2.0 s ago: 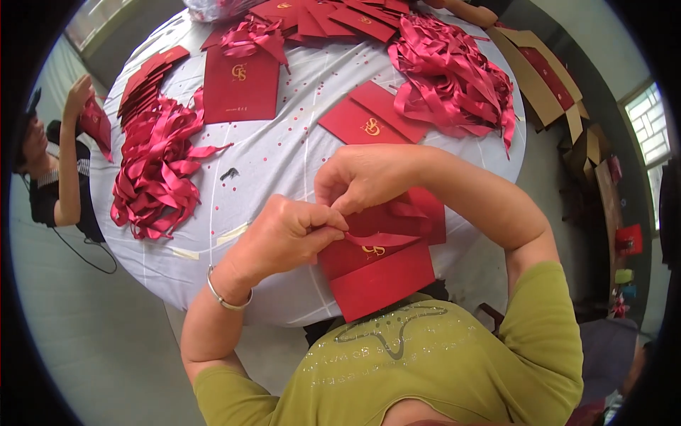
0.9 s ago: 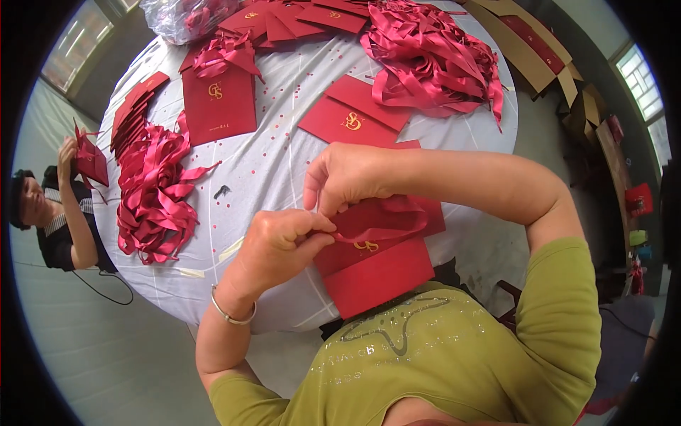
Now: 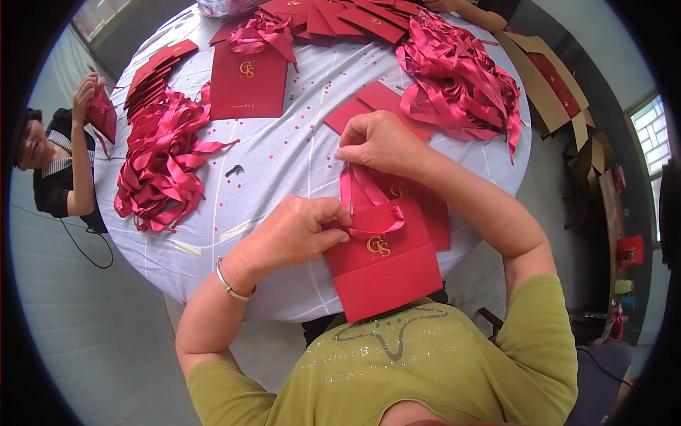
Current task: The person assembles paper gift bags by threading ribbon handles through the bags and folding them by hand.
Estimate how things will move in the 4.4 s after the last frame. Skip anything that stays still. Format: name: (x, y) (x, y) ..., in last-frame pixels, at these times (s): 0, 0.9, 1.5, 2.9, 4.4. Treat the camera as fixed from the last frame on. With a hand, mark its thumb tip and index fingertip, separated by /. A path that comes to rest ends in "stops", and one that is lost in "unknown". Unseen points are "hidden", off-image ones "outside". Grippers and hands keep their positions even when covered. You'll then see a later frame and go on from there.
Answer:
red paper gift bag: (381, 259) (382, 259) (378, 261) (385, 144) (327, 221)
pink satin ribbon: (370, 204) (368, 205) (363, 201) (302, 117) (298, 142)
left hand: (345, 236)/(343, 224) (342, 235)/(340, 214) (341, 238)/(339, 221) (307, 157)/(309, 151) (299, 170)/(297, 162)
right hand: (340, 150)/(345, 145) (331, 161)/(335, 153) (326, 142)/(338, 137) (413, 161)/(414, 134) (401, 116)/(415, 114)

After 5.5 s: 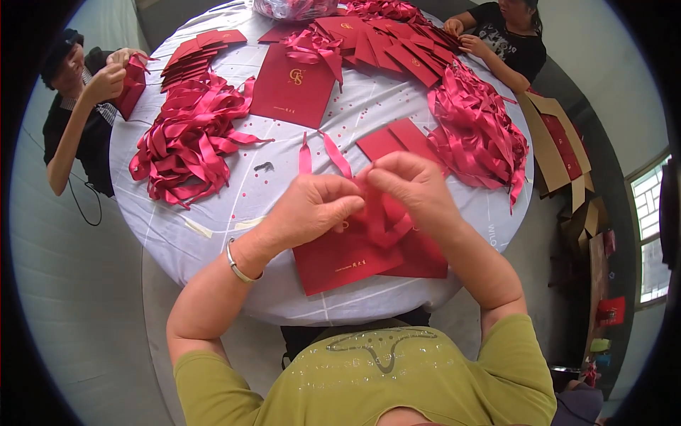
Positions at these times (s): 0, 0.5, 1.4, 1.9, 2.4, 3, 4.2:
red paper gift bag: (344, 240) (339, 235) (342, 248) (342, 249) (340, 252) (337, 264) (346, 286)
pink satin ribbon: (332, 155) (330, 155) (328, 164) (328, 164) (326, 165) (329, 174) (310, 192)
pink satin ribbon: (383, 224) (435, 198) (400, 232) (397, 235) (394, 247) (390, 238) (408, 264)
left hand: (356, 197)/(358, 200) (330, 189)/(332, 181) (333, 205)/(331, 204) (333, 206)/(332, 206) (332, 204)/(331, 204) (349, 222)/(336, 215) (360, 248)/(347, 238)
right hand: (372, 174)/(368, 171) (363, 240)/(364, 228) (364, 206)/(362, 198) (359, 207)/(360, 198) (354, 207)/(359, 206) (358, 202)/(354, 199) (357, 240)/(346, 232)

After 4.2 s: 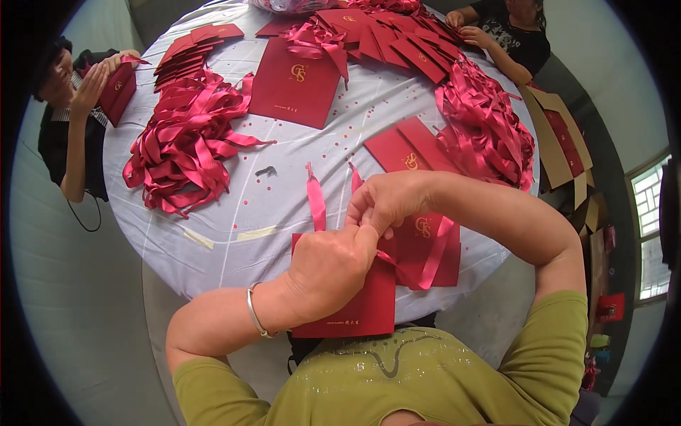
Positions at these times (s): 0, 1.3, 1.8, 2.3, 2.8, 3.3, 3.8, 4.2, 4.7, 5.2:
red paper gift bag: (356, 295) (346, 287) (347, 281) (351, 271) (352, 274) (351, 277) (352, 273) (375, 260) (377, 262) (377, 266)
pink satin ribbon: (318, 200) (319, 188) (318, 183) (316, 173) (315, 175) (317, 174) (317, 169) (318, 173) stops
pink satin ribbon: (419, 272) (397, 240) (390, 233) (427, 218) (393, 239) (388, 235) (381, 230) (386, 201) (374, 191) (371, 191)
left hand: (370, 256)/(358, 246) (361, 243)/(355, 236) (358, 234)/(350, 232) (354, 221)/(348, 221) (347, 225)/(350, 215) (349, 223)/(352, 216) (353, 215)/(352, 211) (339, 223)/(345, 220) (337, 218)/(342, 221) (335, 218)/(343, 224)
right hand: (367, 247)/(355, 238) (374, 165)/(373, 159) (415, 236)/(419, 226) (482, 253)/(472, 185) (387, 225)/(389, 211) (372, 226)/(368, 216) (373, 221)/(373, 211) (391, 207)/(394, 201) (378, 218)/(373, 209) (364, 232)/(364, 225)

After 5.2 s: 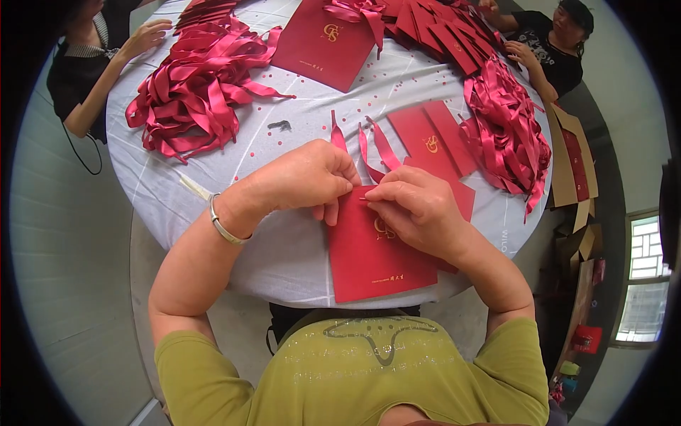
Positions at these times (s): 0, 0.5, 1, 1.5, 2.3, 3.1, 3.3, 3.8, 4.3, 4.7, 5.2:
red paper gift bag: (381, 244) (379, 249) (379, 252) (389, 246) (391, 257) (390, 268) (388, 265) (388, 270) (380, 262) stops
pink satin ribbon: (338, 137) (338, 139) (340, 139) (346, 147) (349, 158) (348, 169) (345, 164) (375, 189) (379, 191) (377, 194) (366, 179)
pink satin ribbon: (390, 163) (390, 163) (386, 153) (401, 177) (398, 239) (400, 274) (397, 269) (384, 226) (386, 222) (382, 222) (379, 222)
left hand: (346, 185)/(352, 194) (348, 190)/(352, 198) (348, 195)/(352, 198) (359, 206)/(361, 197) (359, 218)/(368, 221) (362, 234)/(361, 230) (361, 225)/(360, 217) (362, 233)/(360, 229) (344, 193)/(330, 187) (354, 195)/(329, 208) (364, 184)/(357, 178)
right hand: (376, 205)/(377, 197) (372, 213)/(372, 207) (357, 202)/(361, 195) (401, 200)/(381, 167) (362, 201)/(354, 193) (366, 225)/(356, 212) (361, 220)/(355, 203) (339, 129)/(341, 119) (412, 166)/(417, 166) (408, 235)/(417, 205) (405, 235)/(408, 204)

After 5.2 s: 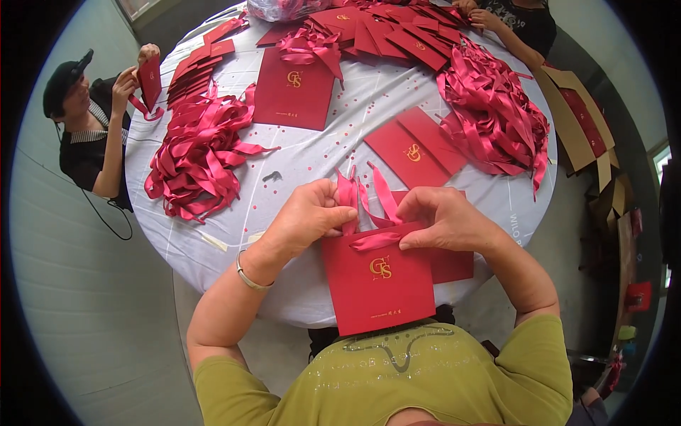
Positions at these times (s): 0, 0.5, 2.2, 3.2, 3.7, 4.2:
pink satin ribbon: (356, 204) (350, 209) (352, 208) (335, 199) (333, 198) (341, 202)
left hand: (355, 210)/(349, 205) (341, 177)/(335, 175) (338, 199)/(346, 174) (378, 256)/(375, 236) (380, 257)/(377, 228) (359, 208)/(345, 188)
right hand: (404, 247)/(402, 217) (403, 248)/(402, 220) (369, 257)/(375, 247) (379, 214)/(386, 210) (383, 205)/(393, 203) (402, 230)/(410, 218)

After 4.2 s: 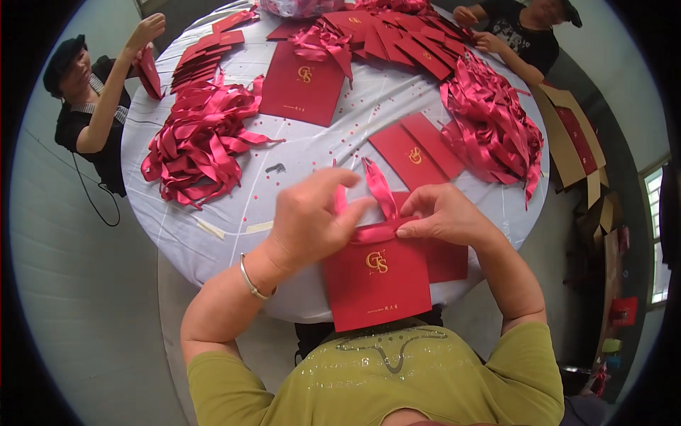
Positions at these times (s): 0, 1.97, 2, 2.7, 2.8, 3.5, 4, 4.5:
red paper gift bag: (377, 273) (300, 88) stops
pink satin ribbon: (375, 232) (302, 57) stops
red paper gift bag: (443, 253) (408, 232) (405, 229) (396, 227) (398, 232) (397, 240) (397, 241) (397, 248)
pink satin ribbon: hidden hidden hidden hidden hidden (455, 132) (438, 140) (395, 163)
left hand: (363, 203)/(350, 183) (381, 196)/(387, 182) (380, 194)/(385, 181) (361, 184)/(368, 177) (360, 189)/(368, 181) (376, 202)/(379, 195) (384, 196)/(382, 189) (379, 167)/(392, 175)
right hand: (401, 228)/(408, 218) (401, 206)/(404, 180) (397, 202)/(400, 176) (409, 188)/(409, 177) (404, 196)/(406, 181) (419, 162)/(424, 152) (432, 139)/(439, 137) (403, 188)/(410, 180)

